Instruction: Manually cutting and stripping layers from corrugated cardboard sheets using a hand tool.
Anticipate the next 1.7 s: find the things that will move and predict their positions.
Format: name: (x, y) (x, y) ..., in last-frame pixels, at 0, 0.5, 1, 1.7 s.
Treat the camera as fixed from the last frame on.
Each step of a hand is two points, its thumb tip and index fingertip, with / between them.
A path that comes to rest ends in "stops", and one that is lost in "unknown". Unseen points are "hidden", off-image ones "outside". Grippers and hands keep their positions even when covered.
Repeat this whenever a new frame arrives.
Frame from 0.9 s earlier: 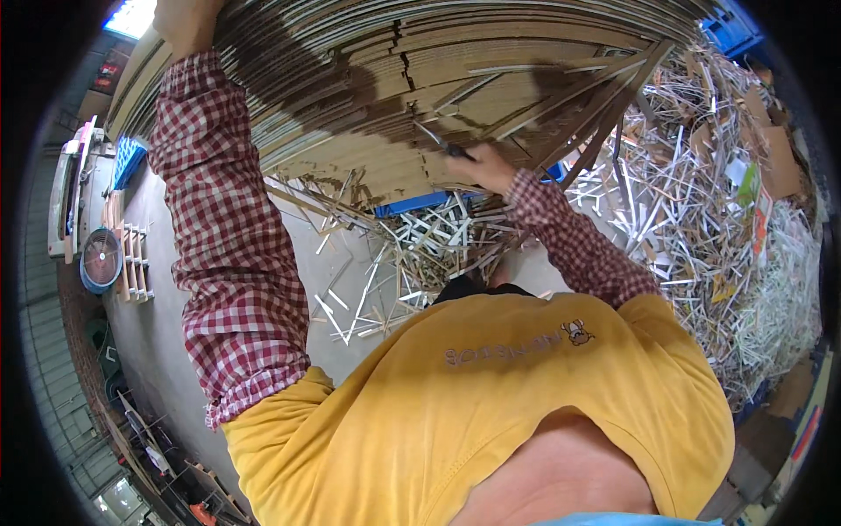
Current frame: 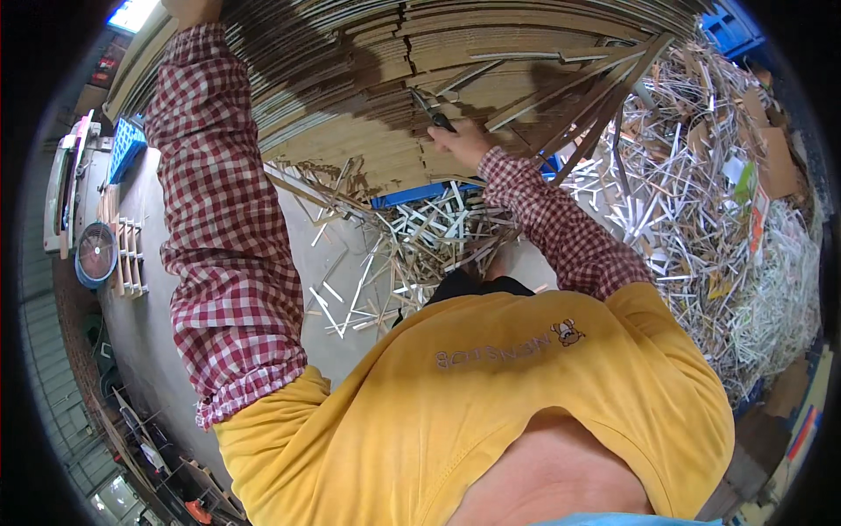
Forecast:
black-handled metal stripping tool: (432, 112) (449, 129) (453, 188) (503, 99)
right hand: (429, 139)/(437, 152) (449, 157)/(459, 168) (439, 195)/(452, 207) (503, 119)/(511, 133)

